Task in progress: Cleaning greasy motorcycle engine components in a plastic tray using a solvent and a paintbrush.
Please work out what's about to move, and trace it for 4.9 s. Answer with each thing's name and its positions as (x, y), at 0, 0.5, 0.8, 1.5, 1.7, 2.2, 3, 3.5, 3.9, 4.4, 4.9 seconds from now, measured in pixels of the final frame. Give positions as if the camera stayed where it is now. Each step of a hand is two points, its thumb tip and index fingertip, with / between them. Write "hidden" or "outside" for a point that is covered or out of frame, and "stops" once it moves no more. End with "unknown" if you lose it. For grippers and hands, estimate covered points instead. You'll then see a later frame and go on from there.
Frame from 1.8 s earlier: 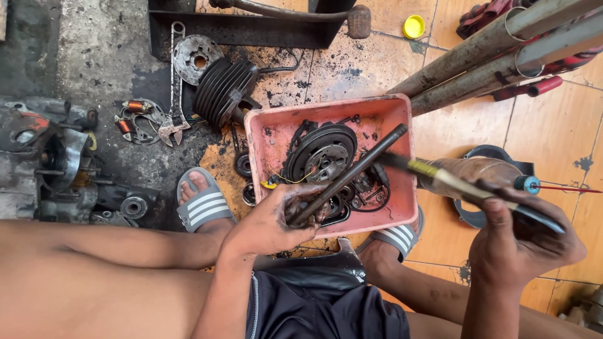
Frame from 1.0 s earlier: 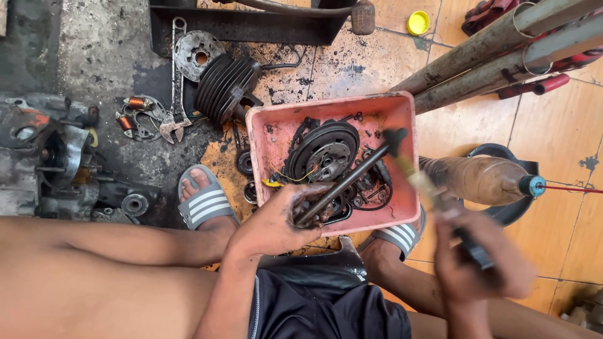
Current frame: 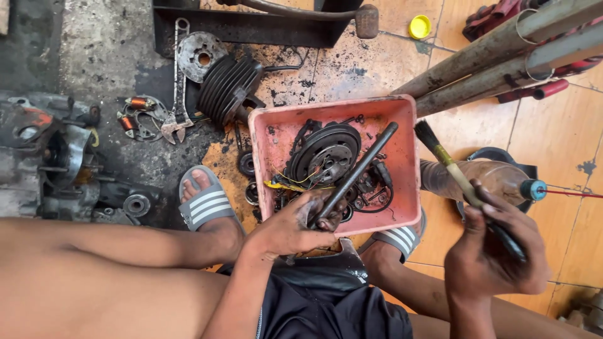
paintbrush with yellow ferrule: (468, 191) (423, 244) (446, 197) (419, 244) (445, 249) (412, 246) (427, 248) (435, 209) (477, 192) (415, 227) (448, 191)
long dark metal shaft: (353, 176) (347, 185) (349, 189) (350, 190) (348, 187) (348, 197) (342, 186) (351, 194) (354, 203) (346, 196) (360, 201)
left hand: (333, 239)/(338, 207) (331, 237)/(339, 199) (335, 243)/(345, 207) (337, 242)/(347, 208) (333, 243)/(342, 204) (334, 247)/(343, 210) (326, 241)/(338, 205) (332, 249)/(343, 212) (332, 257)/(347, 216) (327, 251)/(338, 209) (342, 277)/(353, 200)
right hand: (477, 205)/(494, 217) (446, 271)/(454, 261) (455, 212)/(459, 224) (419, 257)/(432, 254) (472, 277)/(475, 267) (429, 264)/(446, 260) (437, 272)/(445, 264) (447, 230)/(463, 235) (490, 215)/(500, 218) (438, 246)/(442, 248) (468, 213)/(480, 215)

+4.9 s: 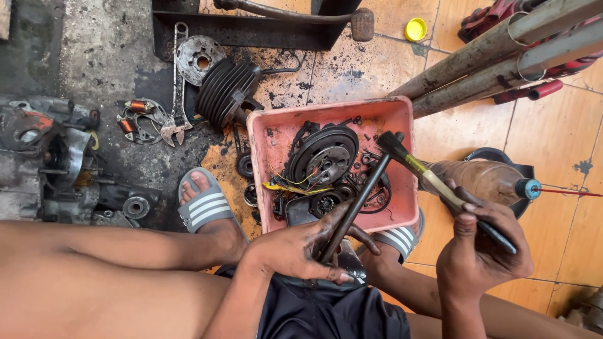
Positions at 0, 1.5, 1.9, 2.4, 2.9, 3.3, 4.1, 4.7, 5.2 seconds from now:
paintbrush with yellow ferrule: (445, 191) (406, 202) (440, 181) (454, 195) (400, 204) (422, 187) (372, 213) (393, 202) (411, 213)
long dark metal shaft: (358, 202) (344, 176) (352, 177) (355, 180) (335, 174) (344, 171) (337, 166) (346, 169) (354, 169)
left hand: (341, 278)/(351, 201) (340, 248)/(329, 207) (339, 246)/(327, 219) (337, 246)/(326, 227) (311, 212)/(303, 209) (310, 208)/(309, 200) (308, 207)/(305, 202) (311, 211)/(309, 208) (318, 214)/(319, 206)
right hand: (465, 213)/(476, 215) (436, 212)/(443, 204) (466, 195)/(474, 194) (475, 202)/(478, 214) (419, 214)/(424, 212) (435, 199)/(440, 200) (396, 223)/(394, 207) (411, 212)/(410, 201) (411, 220)/(417, 206)

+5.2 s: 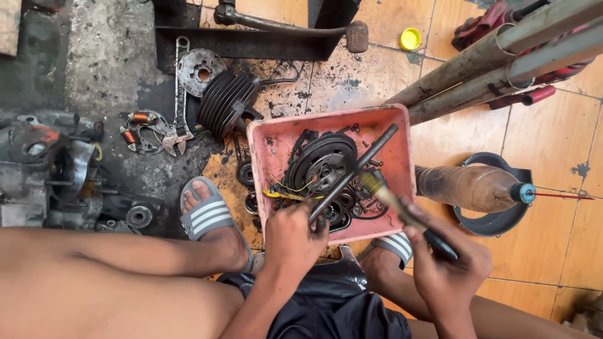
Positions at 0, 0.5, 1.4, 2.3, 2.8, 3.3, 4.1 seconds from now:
paintbrush with yellow ferrule: (407, 217) (394, 218) (407, 209) (435, 184) (416, 201) (435, 181) (418, 220)
long dark metal shaft: (351, 174) (341, 170) (346, 176) (346, 174) (351, 177) (344, 174) (312, 171)
left hand: (317, 219)/(319, 211) (339, 233)/(332, 234) (339, 240)/(329, 233) (340, 239)/(328, 227) (342, 244)/(319, 241) (333, 247)/(321, 236) (317, 196)/(321, 208)
right hand: (407, 223)/(413, 209) (417, 229)/(417, 215) (429, 210)/(432, 207) (470, 180)/(463, 191) (446, 198)/(445, 198) (471, 182)/(470, 184) (442, 234)/(447, 231)

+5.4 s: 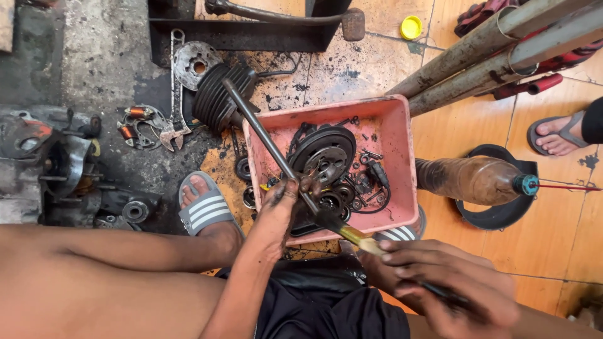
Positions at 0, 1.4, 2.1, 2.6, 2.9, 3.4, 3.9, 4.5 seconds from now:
paintbrush with yellow ferrule: (391, 259) (421, 202) (436, 202) (416, 183) (406, 186) (415, 202) (398, 192) (423, 170)
long dark metal shaft: (273, 151) (295, 176) (297, 158) (338, 177) (335, 174) (334, 164) (335, 170) (333, 179)
left hand: (296, 180)/(312, 184) (305, 192)/(317, 175) (302, 169)/(314, 183) (305, 176)/(304, 214) (289, 174)/(305, 211) (290, 177)/(305, 223) (316, 195)/(292, 228) (310, 200)/(294, 224)
right hand: (398, 287)/(397, 281) (460, 213)/(460, 208) (469, 207)/(476, 209) (434, 183)/(438, 189) (427, 177)/(429, 184) (448, 203)/(448, 206) (421, 187)/(421, 188) (441, 165)/(443, 171)

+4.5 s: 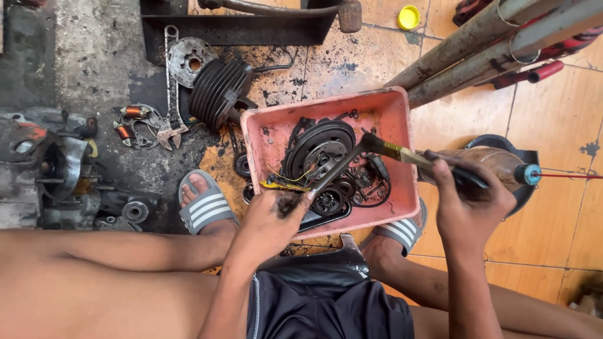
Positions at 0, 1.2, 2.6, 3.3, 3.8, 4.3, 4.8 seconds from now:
paintbrush with yellow ferrule: (422, 164) (421, 168) (396, 193) (409, 182) (396, 196) (422, 176) (409, 189)
left hand: (309, 197)/(294, 222) (301, 195)/(283, 223) (298, 196)/(285, 221) (298, 199)/(278, 225) (302, 201)/(270, 225) (297, 202)/(281, 230) (302, 204)/(276, 231)
right hand: (440, 159)/(442, 165) (434, 166)/(441, 172) (426, 194)/(425, 192) (429, 180)/(432, 185) (428, 191)/(427, 190) (436, 179)/(442, 181) (447, 187)/(440, 191)

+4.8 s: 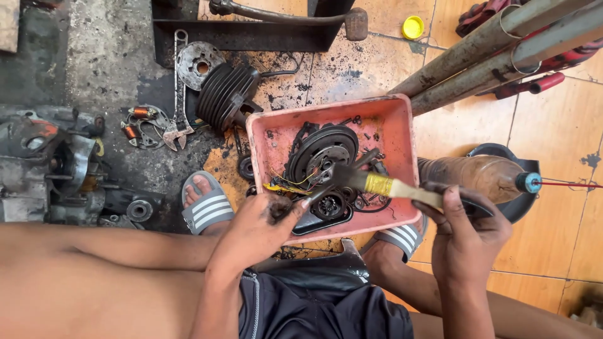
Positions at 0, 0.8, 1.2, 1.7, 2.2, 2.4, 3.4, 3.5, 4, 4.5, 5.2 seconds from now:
paintbrush with yellow ferrule: (412, 193) (408, 190) (415, 182) (441, 184) (434, 186) (441, 190) (451, 191) (446, 192) (439, 192) (441, 193) (441, 196)
long dark metal shaft: (333, 182) (326, 178) (328, 183) (298, 171) (263, 155) (257, 148) (262, 129) stops
left hand: (305, 205)/(279, 231) (302, 201)/(276, 226) (306, 204)/(275, 230) (288, 185)/(266, 219) (255, 156)/(239, 159) (238, 132)/(229, 148) (252, 122)/(243, 124) (282, 140)/(237, 149) (310, 202)/(335, 186) (315, 203)/(329, 200) (345, 201)/(333, 209)
right hand: (449, 191)/(442, 195) (428, 187)/(433, 190) (441, 179)/(441, 181) (459, 183)/(465, 186) (446, 186)/(453, 191) (450, 188)/(456, 192) (455, 183)/(460, 189) (446, 186)/(455, 189) (435, 186)/(441, 190) (436, 191)/(441, 193) (435, 193)/(436, 195)

